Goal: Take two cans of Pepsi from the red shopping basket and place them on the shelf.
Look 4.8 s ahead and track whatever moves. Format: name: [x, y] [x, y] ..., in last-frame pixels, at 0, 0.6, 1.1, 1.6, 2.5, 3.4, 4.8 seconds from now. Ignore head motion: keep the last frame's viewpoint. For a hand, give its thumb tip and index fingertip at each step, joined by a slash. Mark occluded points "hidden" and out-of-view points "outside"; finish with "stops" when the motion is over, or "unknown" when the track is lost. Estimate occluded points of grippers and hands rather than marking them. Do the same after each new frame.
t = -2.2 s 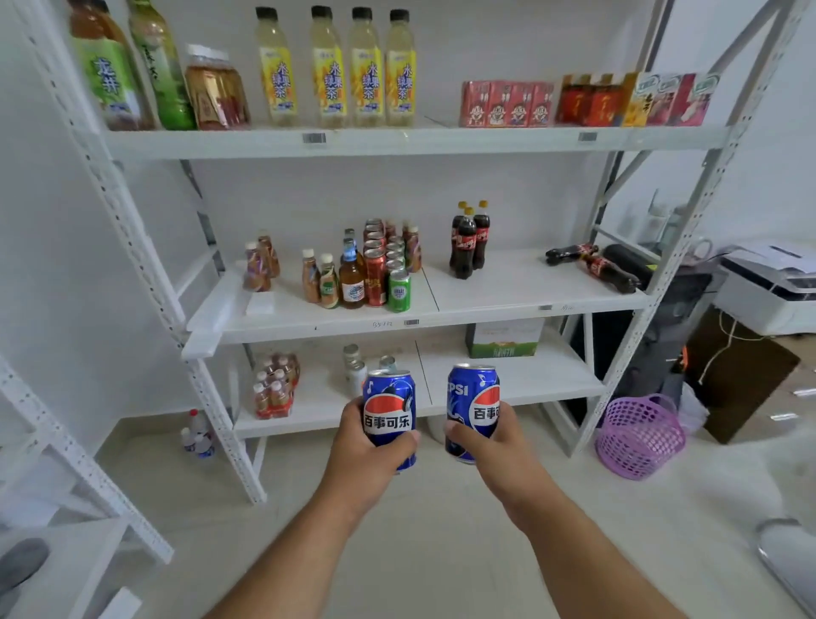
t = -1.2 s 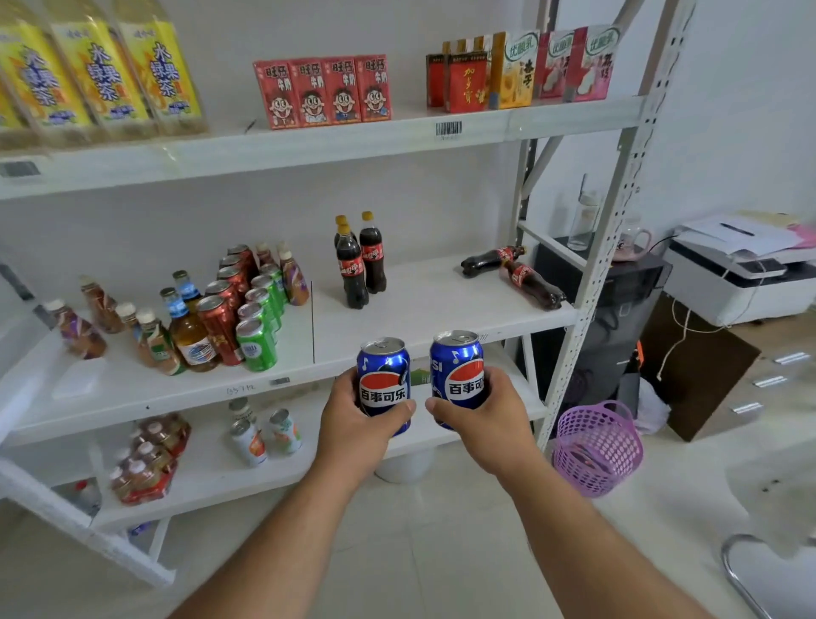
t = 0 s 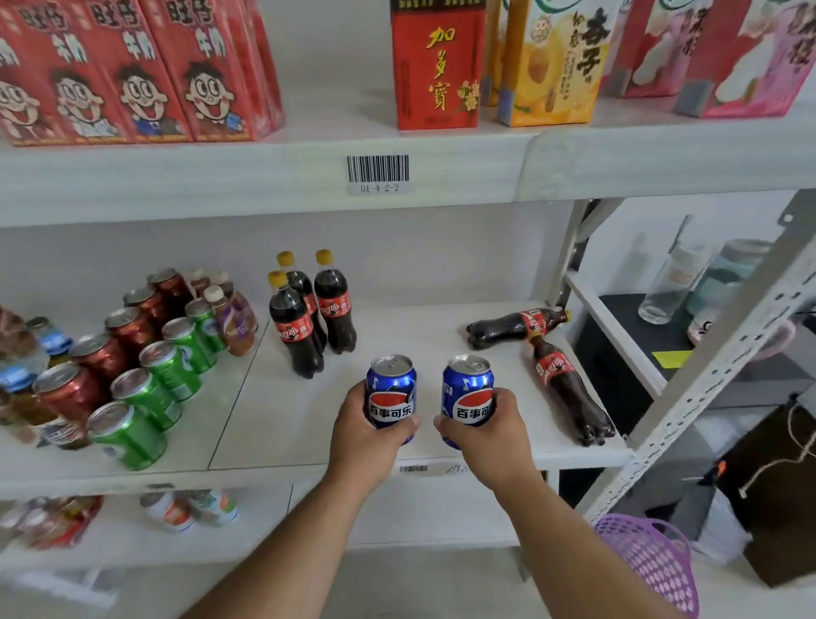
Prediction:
blue Pepsi can: [391, 397] [388, 360] [397, 352] [395, 356] [395, 325] [393, 322] hidden
blue Pepsi can: [467, 398] [443, 358] [441, 352] [441, 356] [433, 324] [428, 320] hidden
left hand: [418, 420]/[387, 382] [409, 386]/[386, 356] [415, 378]/[392, 351] [402, 387]/[392, 361] [405, 348]/[389, 332] [382, 379]/[364, 354] unknown
right hand: [439, 423]/[473, 396] [420, 380]/[451, 361] [421, 371]/[448, 352] [439, 381]/[448, 373] [426, 345]/[436, 345] [402, 379]/[422, 355] unknown

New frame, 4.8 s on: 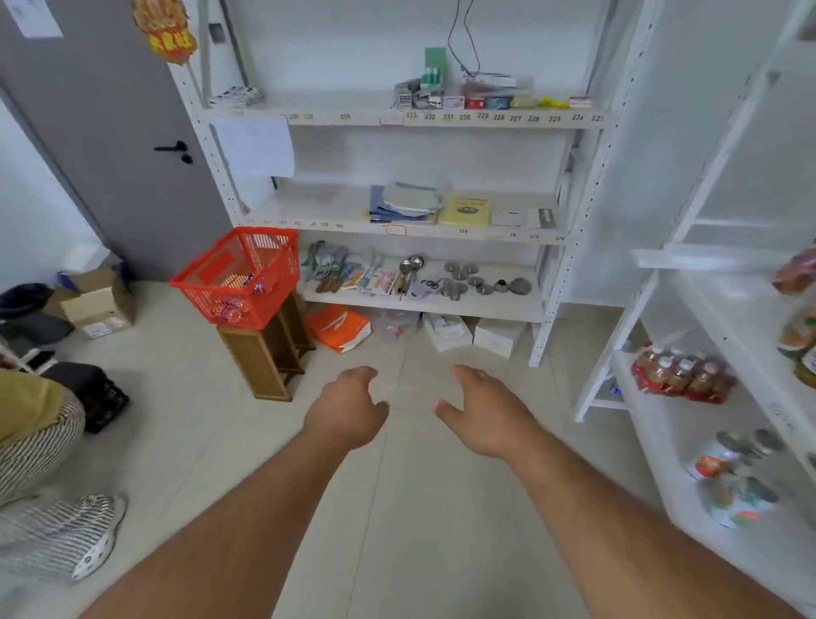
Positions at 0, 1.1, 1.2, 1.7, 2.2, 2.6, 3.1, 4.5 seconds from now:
left hand: [387, 401]/[372, 367] [300, 269]/[291, 263] [286, 264]/[280, 258] [244, 243]/[243, 244] [243, 237]/[239, 242] [230, 241]/[224, 239] [237, 256]/[233, 262] [260, 281]/[259, 300]
right hand: [436, 397]/[457, 363] [316, 263]/[327, 254] [302, 256]/[314, 248] [255, 236]/[267, 233] [254, 216]/[259, 216] [242, 222]/[249, 223] [242, 239]/[249, 240] [258, 284]/[259, 283]

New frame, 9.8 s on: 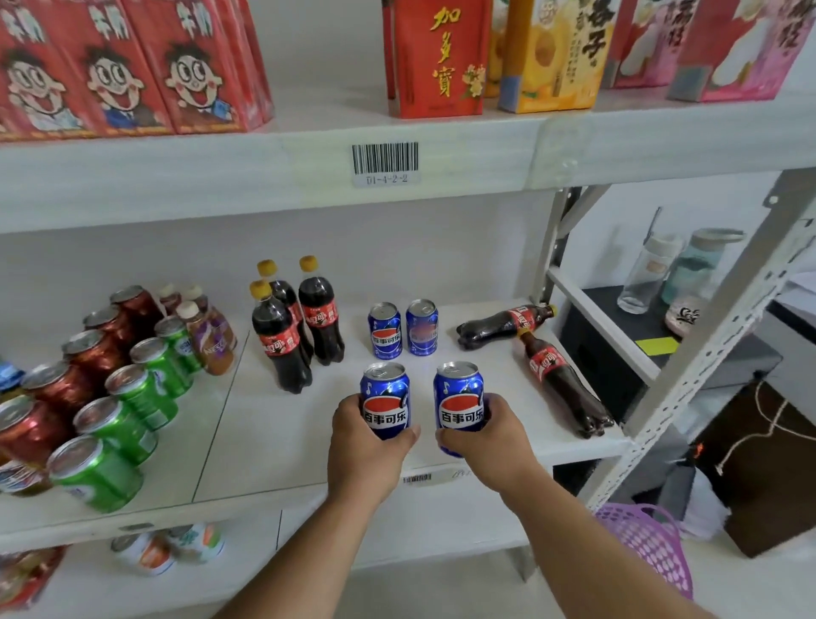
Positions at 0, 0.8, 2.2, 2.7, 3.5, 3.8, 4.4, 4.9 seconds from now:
blue Pepsi can: [385, 401] [387, 372] [391, 354] [391, 351] [394, 352] [394, 352] hidden hidden
blue Pepsi can: [459, 406] [442, 369] [430, 351] [429, 349] [429, 350] [429, 350] hidden hidden
left hand: [418, 426]/[373, 395] [412, 393]/[377, 373] [408, 372]/[381, 351] [409, 368]/[382, 348] [304, 410]/[267, 383] [241, 493]/[183, 475] unknown
right hand: [439, 437]/[462, 404] [426, 396]/[446, 369] [426, 369]/[441, 356] [425, 368]/[442, 358] [322, 409]/[331, 365] [267, 473]/[267, 410] unknown

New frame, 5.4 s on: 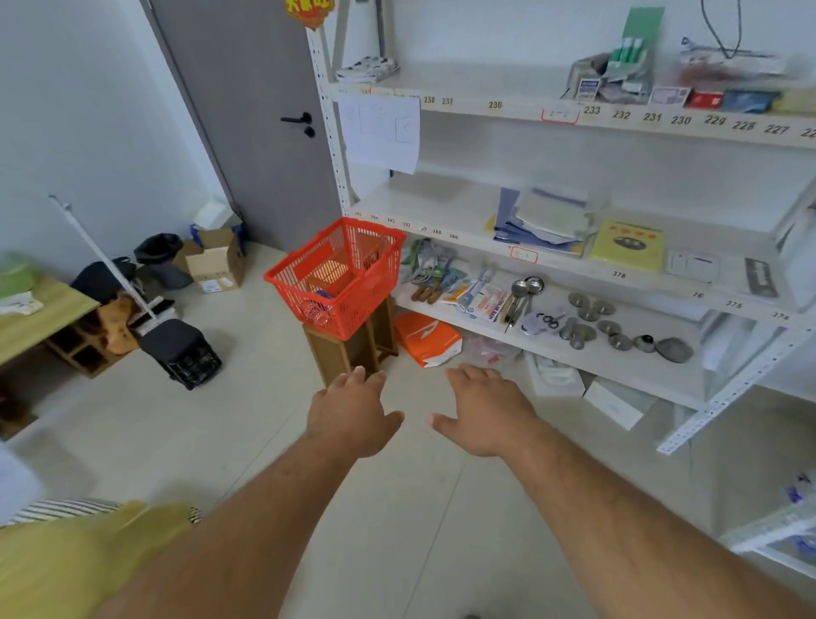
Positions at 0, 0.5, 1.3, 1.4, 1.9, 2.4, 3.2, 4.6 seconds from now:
left hand: [406, 409]/[385, 368] [349, 329]/[338, 309] [318, 269]/[310, 261] [320, 264]/[312, 259] [315, 255]/[310, 258] [317, 273]/[312, 277] [323, 301]/[316, 304] [331, 301]/[310, 311]
right hand: [428, 414]/[450, 368] [370, 327]/[386, 295] [329, 261]/[344, 247] [331, 258]/[344, 250] [326, 252]/[339, 247] [327, 266]/[334, 265] [330, 300]/[329, 293] [328, 302]/[343, 294]

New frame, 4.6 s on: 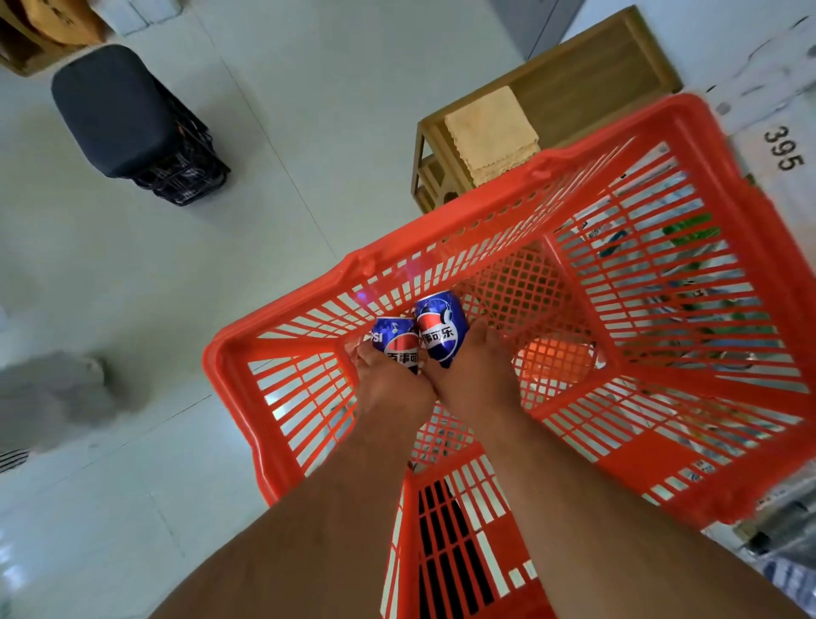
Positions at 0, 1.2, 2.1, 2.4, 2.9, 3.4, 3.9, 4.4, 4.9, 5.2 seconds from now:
blue Pepsi can: [396, 345] [616, 313] hidden hidden hidden hidden hidden hidden hidden hidden
blue Pepsi can: [441, 327] outside hidden hidden hidden hidden hidden hidden hidden hidden
left hand: [429, 366]/[371, 333] [702, 543]/[675, 403] unknown
right hand: [422, 355]/[473, 322] [727, 615]/outside unknown

